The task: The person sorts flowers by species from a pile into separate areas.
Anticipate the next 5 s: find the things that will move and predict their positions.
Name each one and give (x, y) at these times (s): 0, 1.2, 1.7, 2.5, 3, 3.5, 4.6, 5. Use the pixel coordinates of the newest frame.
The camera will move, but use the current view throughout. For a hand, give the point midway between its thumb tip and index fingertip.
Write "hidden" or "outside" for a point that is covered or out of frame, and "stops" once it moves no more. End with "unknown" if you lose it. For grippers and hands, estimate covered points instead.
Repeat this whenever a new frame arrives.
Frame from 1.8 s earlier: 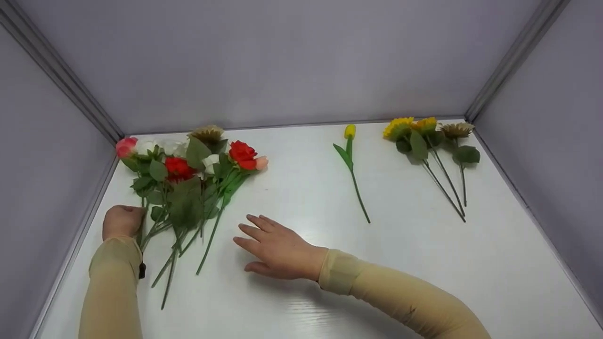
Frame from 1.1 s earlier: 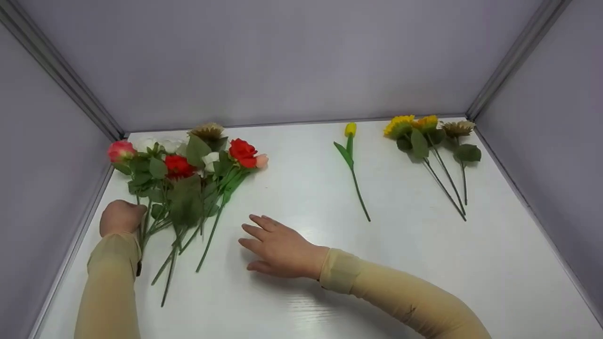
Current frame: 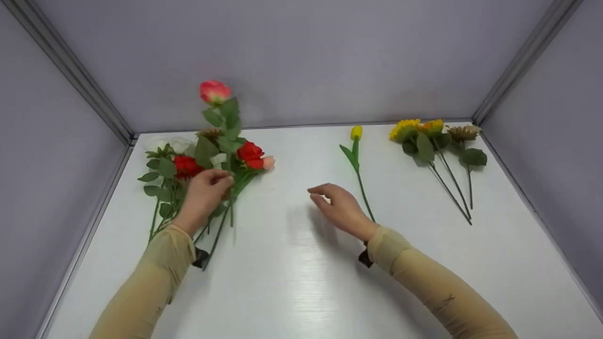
pink rose: (225, 137) (334, 156) (330, 157) (298, 163) stops
left hand: (233, 175) (332, 215) (328, 216) (299, 201) (300, 203) (300, 194) (173, 199) (173, 203)
right hand: (310, 193) (330, 175) (326, 177) (315, 183) (315, 187) (316, 188) (235, 247) (240, 246)

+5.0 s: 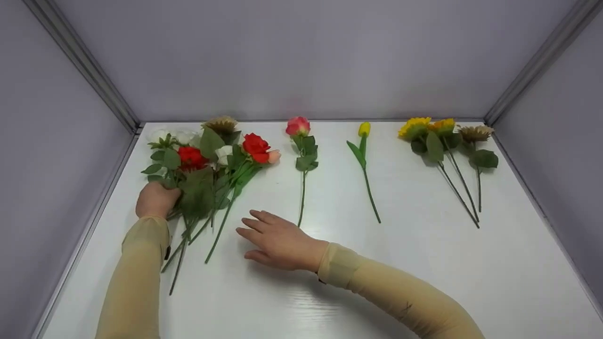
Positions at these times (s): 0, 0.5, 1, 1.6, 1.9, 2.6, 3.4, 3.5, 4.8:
white rose: (170, 169) (162, 166) (150, 159) (130, 141) (163, 136) (318, 150) (342, 155) (341, 155) (316, 161)
left hand: (177, 194) (171, 190) (158, 176) (143, 158) (175, 158) (316, 179) (335, 221) (334, 223) (305, 214)

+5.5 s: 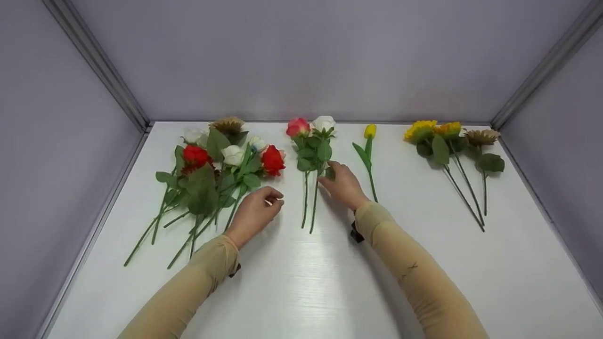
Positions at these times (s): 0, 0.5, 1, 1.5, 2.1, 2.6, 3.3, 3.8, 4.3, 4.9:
white rose: (176, 170) (176, 170) (176, 170) (177, 171) (162, 168) (145, 150) (276, 131) (339, 160) (343, 159) (329, 157)
left hand: (283, 198) (217, 178) (163, 191) (161, 203) (153, 197) (140, 178) (270, 166) (332, 197) (335, 219) (322, 214)
right hand: (324, 168) (325, 168) (272, 212) (250, 243) (259, 239) (274, 224) (318, 169) (329, 166) (334, 165) (326, 165)

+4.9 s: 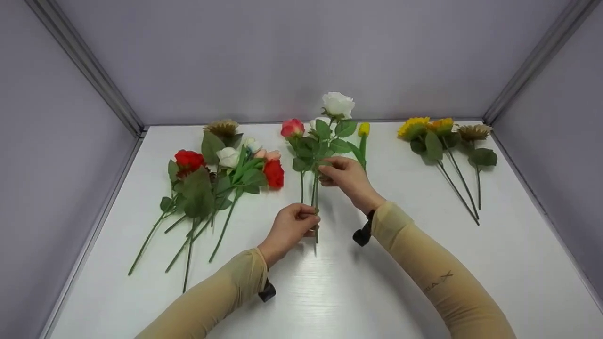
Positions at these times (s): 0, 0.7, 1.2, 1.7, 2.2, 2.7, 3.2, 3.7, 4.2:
white rose: (323, 155) (306, 155) stops
beige sunflower: (218, 153) (218, 153) (218, 153) (218, 153) (218, 153) (217, 153) (217, 152) (212, 133) (304, 140)
left hand: (318, 212) (303, 200) (304, 201) (295, 193) (220, 179) (217, 187) (213, 186) (221, 168) (300, 181)
right hand: (321, 164) (329, 183) (329, 188) (329, 186) (290, 198) (255, 217) (253, 217) (274, 190) (310, 157)

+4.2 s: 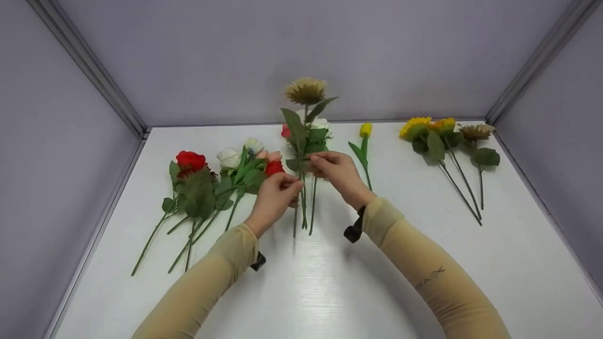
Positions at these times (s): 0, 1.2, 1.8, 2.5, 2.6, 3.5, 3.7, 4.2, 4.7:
beige sunflower: (304, 140) (351, 148) (453, 141) (468, 166) stops
left hand: (301, 181) (350, 220) (387, 248) (388, 254) unknown
right hand: (311, 158) (350, 165) (451, 154) (473, 180) (473, 180) (435, 156) (402, 163) (325, 204) (251, 236)

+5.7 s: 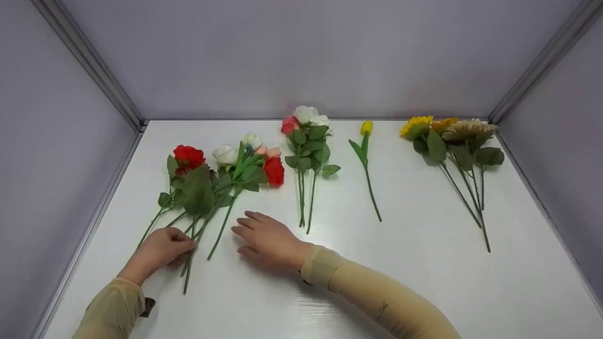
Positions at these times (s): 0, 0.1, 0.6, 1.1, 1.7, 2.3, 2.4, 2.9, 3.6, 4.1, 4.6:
dark red sunflower: (197, 203) (197, 202) (199, 192) (247, 158) (330, 156) (342, 150) (343, 150) (414, 144) (455, 155) (448, 161) (448, 162)
left hand: (196, 245) (196, 243) (200, 230) (253, 201) (327, 196) (336, 217) (339, 217) (372, 238) (400, 260) unknown
right hand: (238, 237) (239, 235) (250, 217) (277, 187) (326, 171) (339, 168) (342, 167) (413, 155) (458, 169) (455, 174) (455, 173)

